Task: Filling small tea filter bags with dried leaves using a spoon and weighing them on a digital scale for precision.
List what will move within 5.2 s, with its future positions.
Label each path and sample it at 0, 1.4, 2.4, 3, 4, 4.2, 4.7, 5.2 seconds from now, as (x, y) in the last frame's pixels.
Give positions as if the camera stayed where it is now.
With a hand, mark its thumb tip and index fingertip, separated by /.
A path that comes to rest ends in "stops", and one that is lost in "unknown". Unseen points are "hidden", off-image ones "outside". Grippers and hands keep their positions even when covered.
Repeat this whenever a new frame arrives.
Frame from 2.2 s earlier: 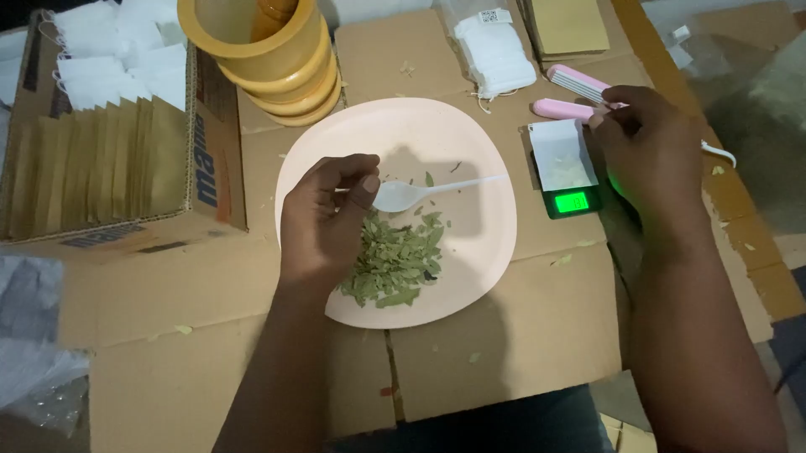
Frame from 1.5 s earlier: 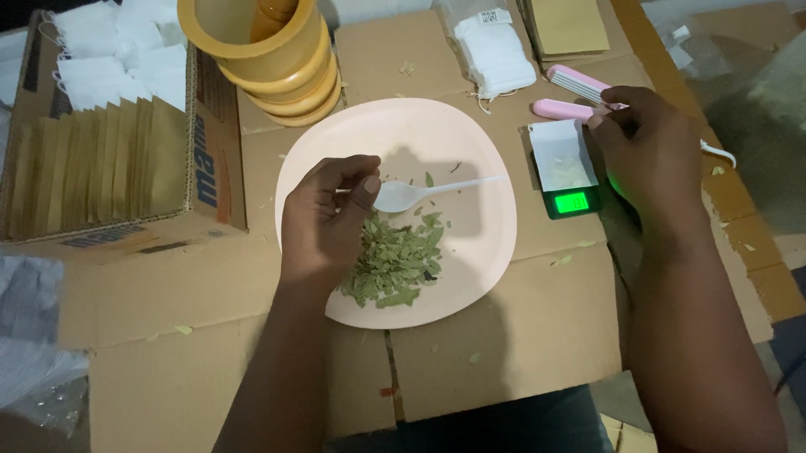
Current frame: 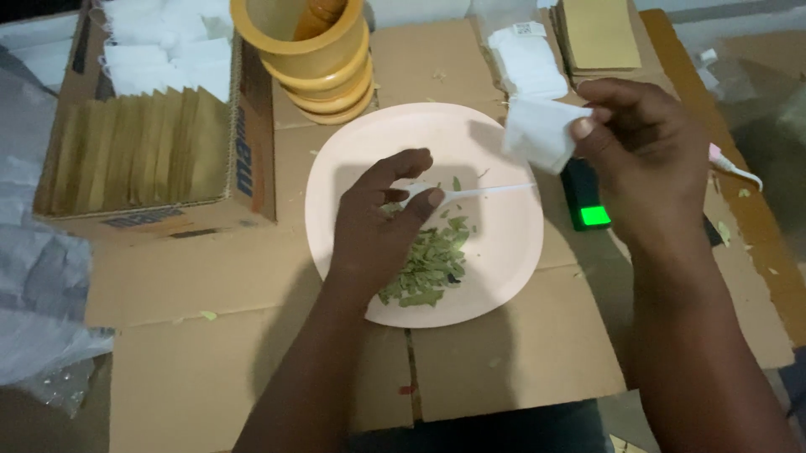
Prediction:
white tea filter bag: (544, 133) (398, 181) (422, 193) (413, 185) (422, 173) stops
white plastic spoon: (453, 194) (480, 136) (460, 169) (467, 161) (469, 171) (472, 165) (474, 173) (471, 175)
left hand: (434, 193)/(427, 155) (373, 172)/(380, 168) (412, 185)/(407, 185) (395, 178)/(398, 191) (400, 187)/(393, 151) (397, 184)/(390, 145) (402, 189)/(396, 143) (397, 186)/(391, 141)
right hand: (574, 125)/(584, 90) (503, 149)/(501, 127) (461, 189)/(469, 139) (497, 161)/(493, 153) (499, 173)/(493, 166) (500, 167)/(496, 159) (496, 175)/(489, 163) (494, 177)/(487, 165)

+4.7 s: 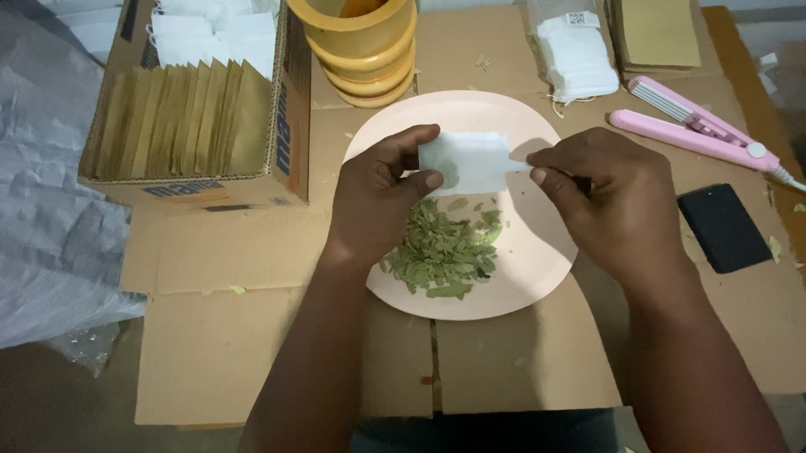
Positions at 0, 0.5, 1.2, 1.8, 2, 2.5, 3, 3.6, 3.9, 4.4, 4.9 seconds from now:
white tea filter bag: (463, 164) (458, 163) (453, 161) (449, 161) (445, 159) (440, 159) (431, 153) (432, 161) stops
white plastic spoon: (516, 165) (512, 167) (512, 166) (511, 166) (514, 163) (506, 169) (514, 161) (506, 171) (499, 178) stops
left hand: (437, 178)/(434, 130) (433, 174)/(430, 127) (425, 169)/(422, 126) (423, 168)/(416, 124) (418, 164)/(409, 121) (422, 163)/(411, 120) (404, 157)/(394, 116) (410, 156)/(400, 118) (417, 161)/(407, 120) (410, 157)/(398, 116) (412, 158)/(398, 115)

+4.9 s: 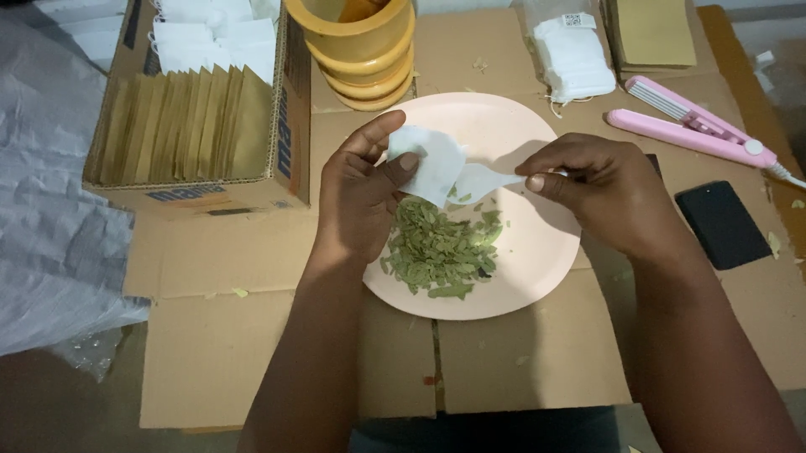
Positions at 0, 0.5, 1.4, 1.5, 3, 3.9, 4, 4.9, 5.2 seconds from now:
white tea filter bag: (426, 164) (422, 161) (417, 157) (419, 156) (488, 160) (484, 168) (482, 168) (593, 126) (667, 134)
white plastic spoon: (497, 180) (498, 180) (486, 205) (475, 218) (471, 210) stops
left hand: (411, 159)/(397, 117) (405, 157)/(391, 115) (396, 153)/(381, 109) (396, 152)/(382, 107) (454, 171)/(458, 151) (466, 172)/(475, 153) (465, 172)/(457, 190) (460, 178)/(467, 161) (449, 176)/(454, 159)
right hand: (532, 178)/(523, 169) (534, 178)/(526, 167) (523, 199)/(512, 187) (503, 209)/(495, 199) (519, 161)/(520, 152) (515, 162)/(509, 154) (512, 164)/(512, 162) (623, 117)/(640, 116) (694, 128)/(708, 126)

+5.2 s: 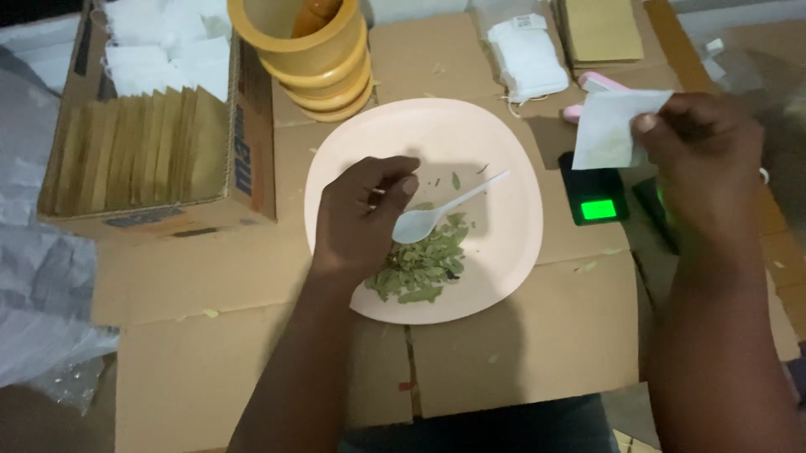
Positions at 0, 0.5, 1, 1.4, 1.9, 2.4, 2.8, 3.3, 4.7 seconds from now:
white tea filter bag: (617, 128) (599, 152) (586, 165) (586, 165) (586, 165) (586, 165) (586, 165) (586, 165) (417, 165)
right hand: (642, 120)/(655, 118) (619, 142)/(626, 150) (637, 136)/(639, 125) (655, 122)/(654, 112) (663, 123)/(654, 114) (661, 124)/(654, 115) (660, 126)/(652, 116) (636, 124)/(638, 121) (605, 136)/(577, 116)

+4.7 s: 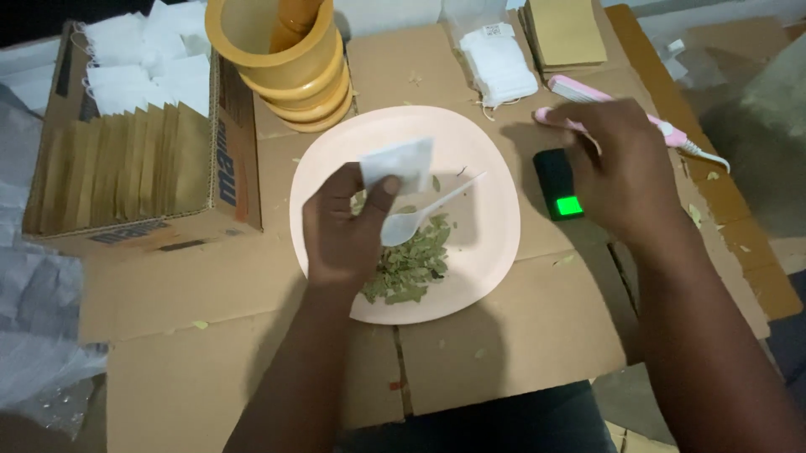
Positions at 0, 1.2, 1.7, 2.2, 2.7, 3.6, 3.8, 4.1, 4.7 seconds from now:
white tea filter bag: (398, 169) (382, 165) (380, 167) (383, 170) (386, 169) (523, 135) (577, 140) (572, 158) (565, 167)
left hand: (390, 179)/(390, 179) (374, 180)/(380, 169) (373, 175)/(385, 169) (382, 176)/(386, 172) (384, 176)/(386, 182) (397, 185)/(398, 171) (385, 177)/(387, 168) stops
right hand: (571, 133)/(544, 115) (608, 172)/(572, 144) (627, 153)/(601, 129) (668, 141)/(663, 110) (667, 139)/(671, 107) (550, 111)/(565, 54) (600, 114)/(608, 64) (592, 135)/(595, 90) (627, 118)/(632, 83)

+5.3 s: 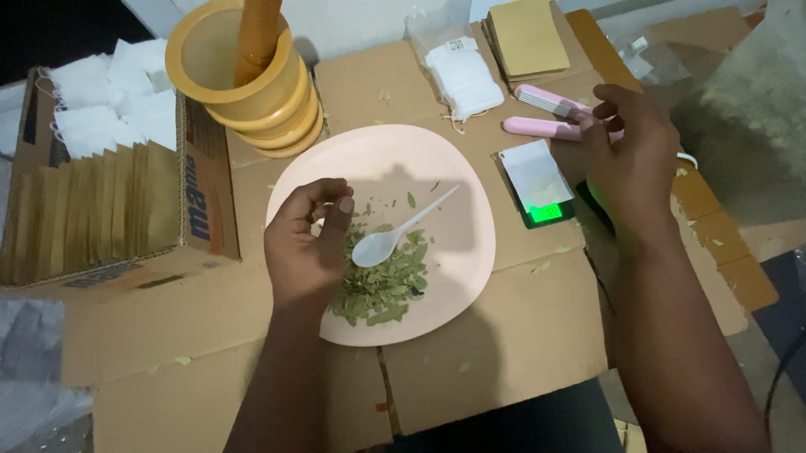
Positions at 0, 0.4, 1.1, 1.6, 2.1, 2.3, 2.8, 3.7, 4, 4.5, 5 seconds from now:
white tea filter bag: (535, 175) (535, 175) (535, 175) (535, 175) (531, 178) (537, 177) (481, 162) (384, 177) stops
left hand: (344, 199)/(346, 186) (345, 199)/(345, 185) (341, 198)/(342, 185) (349, 200)/(350, 187) (352, 204)/(354, 192) (355, 203)/(356, 193) (419, 214)/(414, 181) (364, 197)/(362, 195) stops
right hand: (589, 116)/(596, 90) (589, 114)/(597, 89) (584, 117)/(592, 92) (565, 145)/(540, 113) (545, 142)/(509, 122) (553, 140)/(514, 118) (511, 135)/(498, 97) (582, 156)/(551, 132) (586, 180)/(541, 143) (565, 206)/(536, 149) (574, 194)/(538, 150)

